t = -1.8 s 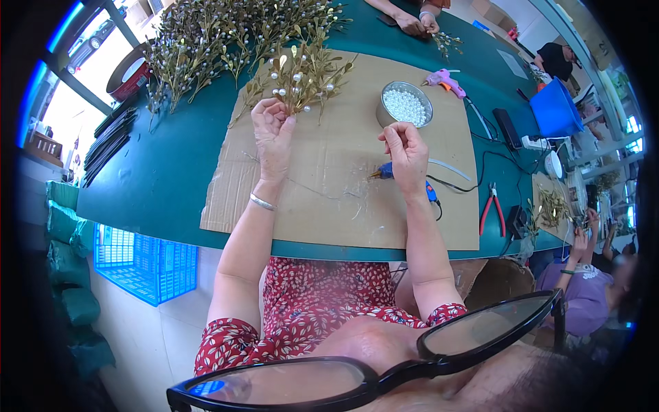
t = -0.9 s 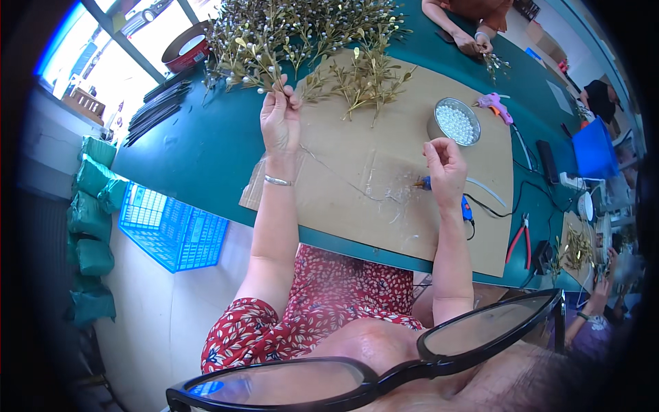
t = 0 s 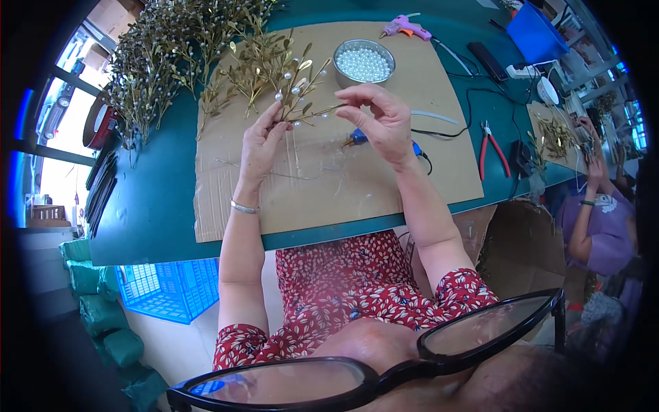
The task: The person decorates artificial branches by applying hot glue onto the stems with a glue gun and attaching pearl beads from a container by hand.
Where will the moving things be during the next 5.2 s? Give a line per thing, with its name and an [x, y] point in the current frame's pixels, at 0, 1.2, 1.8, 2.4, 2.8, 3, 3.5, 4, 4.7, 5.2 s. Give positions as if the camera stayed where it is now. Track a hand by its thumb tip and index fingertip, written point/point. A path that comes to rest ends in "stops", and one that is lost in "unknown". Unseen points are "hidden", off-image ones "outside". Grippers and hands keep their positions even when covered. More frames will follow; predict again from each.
gold branch with many pearls: [297, 93] [298, 90] [292, 86] [251, 76] [263, 86] [284, 95] [307, 99] [318, 106] [183, 91] [199, 89]
left hand: [285, 124]/[281, 101] [290, 121]/[280, 102] [285, 118]/[274, 98] [256, 113]/[273, 97] [266, 123]/[290, 105] [280, 133]/[306, 117] [295, 134]/[319, 125] [303, 136]/[322, 131] [193, 121]/[194, 114] [209, 113]/[212, 103]
right hand: [341, 114]/[341, 95] [314, 114]/[317, 107] [329, 103]/[328, 104] [390, 77]/[389, 95] [357, 85]/[356, 87] [354, 87]/[347, 81] [333, 110]/[337, 95] [347, 97]/[348, 95] [402, 95]/[395, 115] [490, 360]/[466, 341]

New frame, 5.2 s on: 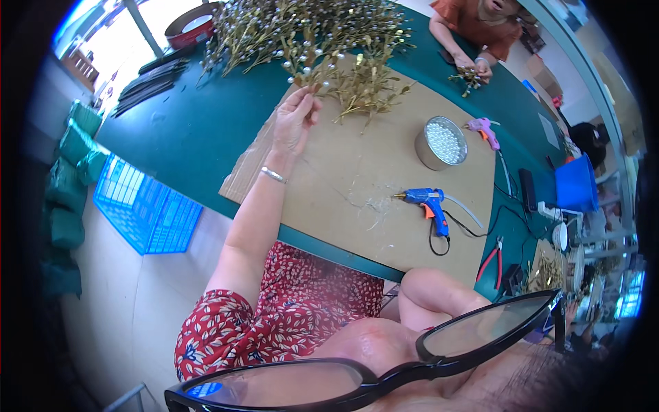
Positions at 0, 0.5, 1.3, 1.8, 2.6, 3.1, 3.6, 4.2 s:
gold branch with many pearls: [311, 70] [306, 71] [295, 28] [298, 16] [256, 32] [246, 38] stops
left hand: [309, 96]/[315, 89] [309, 98]/[315, 90] [298, 43]/[304, 50] [311, 31]/[312, 31] [252, 56]/[255, 50] [220, 144]/[222, 139] [223, 144]/[224, 139] [201, 138]/[210, 142]
right hand: [460, 401]/[444, 382] [475, 400]/[459, 382] [455, 396]/[441, 380] [457, 372]/[445, 354] [575, 397]/[567, 393] outside outside [472, 391]/[458, 375]

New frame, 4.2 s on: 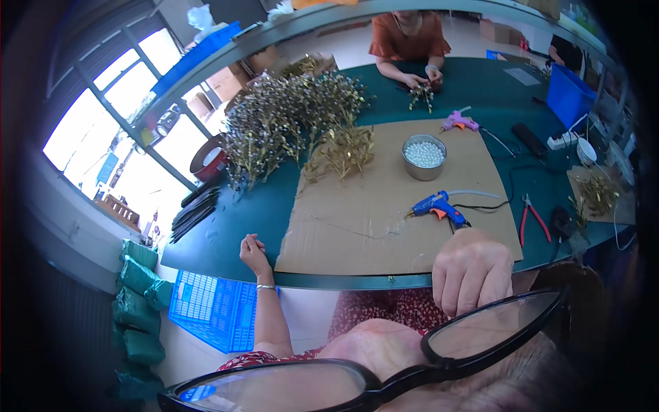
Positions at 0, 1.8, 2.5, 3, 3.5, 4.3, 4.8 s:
gold leafy branch: [313, 169] [312, 168] [275, 153] [385, 182] [379, 185] [368, 172] [363, 162]
left hand: [248, 235]/[257, 237] [312, 186]/[302, 180] [289, 164]/[294, 167] [375, 198]/[396, 187] [369, 207]/[388, 199] [359, 182]/[381, 179] [360, 178]/[376, 178]
right hand: [503, 315]/[484, 309] [441, 261]/[441, 266] [444, 243]/[445, 243] [502, 274]/[499, 257] [529, 396]/[539, 402] [462, 216]/[467, 212] [446, 215]/[454, 210]

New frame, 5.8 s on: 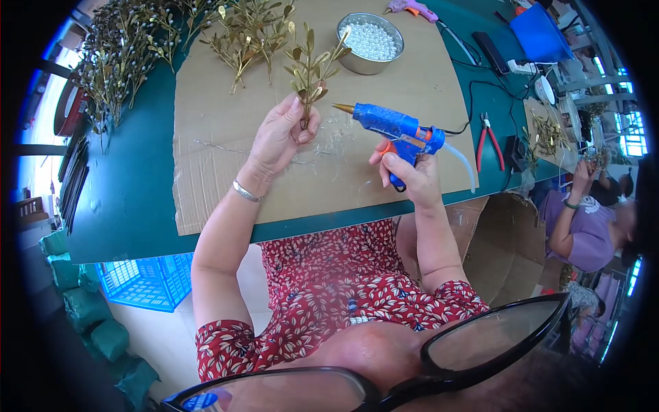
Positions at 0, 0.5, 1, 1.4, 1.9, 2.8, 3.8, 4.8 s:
gold leafy branch: [311, 72] [309, 73] [312, 72] [316, 70] [318, 74] [320, 74] [329, 84] [332, 82]
left hand: [300, 98]/[322, 88] [302, 98]/[315, 86] [308, 102]/[304, 82] [308, 103]/[299, 82] [308, 102]/[304, 82] stops

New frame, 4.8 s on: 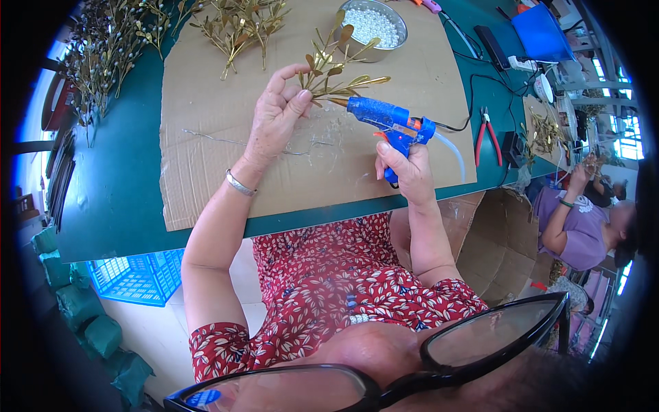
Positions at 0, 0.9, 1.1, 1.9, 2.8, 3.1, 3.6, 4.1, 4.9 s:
gold leafy branch: [332, 68] [326, 66] [313, 57] [292, 47] [290, 45] [289, 44] [290, 49] [296, 53] [302, 56]
blue hot glue gun: [389, 118] [398, 114] [403, 113] [402, 101] stops
white pearl bead: hidden hidden hidden hidden [375, 17] [337, 59] [335, 68] [322, 73] [313, 79]
left hand: [308, 92]/[306, 67] [305, 89]/[304, 67] [297, 83]/[300, 65] [280, 76]/[286, 61] [279, 77]/[285, 63] [275, 71]/[286, 59] [274, 75]/[285, 62] [283, 78]/[285, 62] [290, 82]/[285, 61]
right hand: [381, 145]/[377, 136] [390, 141]/[383, 130] [415, 137]/[397, 126] [366, 33]/[361, 27] [380, 19]/[375, 15] [346, 61]/[333, 53] [344, 70]/[332, 62] [325, 75]/[323, 67] [316, 85]/[314, 73]

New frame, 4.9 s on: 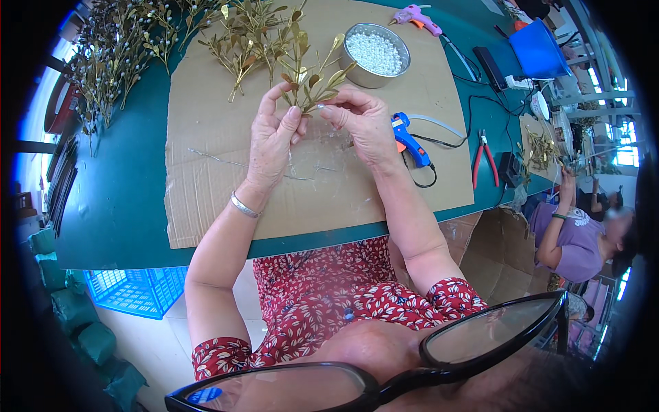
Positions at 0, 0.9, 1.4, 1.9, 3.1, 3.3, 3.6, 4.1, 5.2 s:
gold leafy branch: [309, 82] [314, 84] [311, 83] [312, 82] [314, 80] [316, 80] [309, 83] [338, 102] [346, 113]
blue hot glue gun: [401, 132] [401, 132] [401, 132] [401, 132] [389, 132] [394, 128] [468, 148] [410, 138] [410, 130]
white pearl bead: [320, 107] [320, 111] [320, 110] [318, 108] [298, 102] [301, 104] [294, 106] [315, 123] [321, 129]
left hand: [297, 108]/[293, 86] [300, 109]/[289, 85] [300, 110]/[287, 85] [299, 107]/[289, 82] [286, 102]/[308, 87] [279, 95]/[303, 83] [272, 97]/[301, 87] [301, 109]/[317, 96] [313, 115]/[326, 104]
right hand: [323, 113]/[322, 101] [321, 116]/[321, 98] [323, 117]/[318, 98] [323, 114]/[317, 103] [408, 152]/[415, 144] [409, 146]/[412, 138] [435, 176]/[440, 148] [401, 167]/[392, 154] [411, 156]/[405, 160]

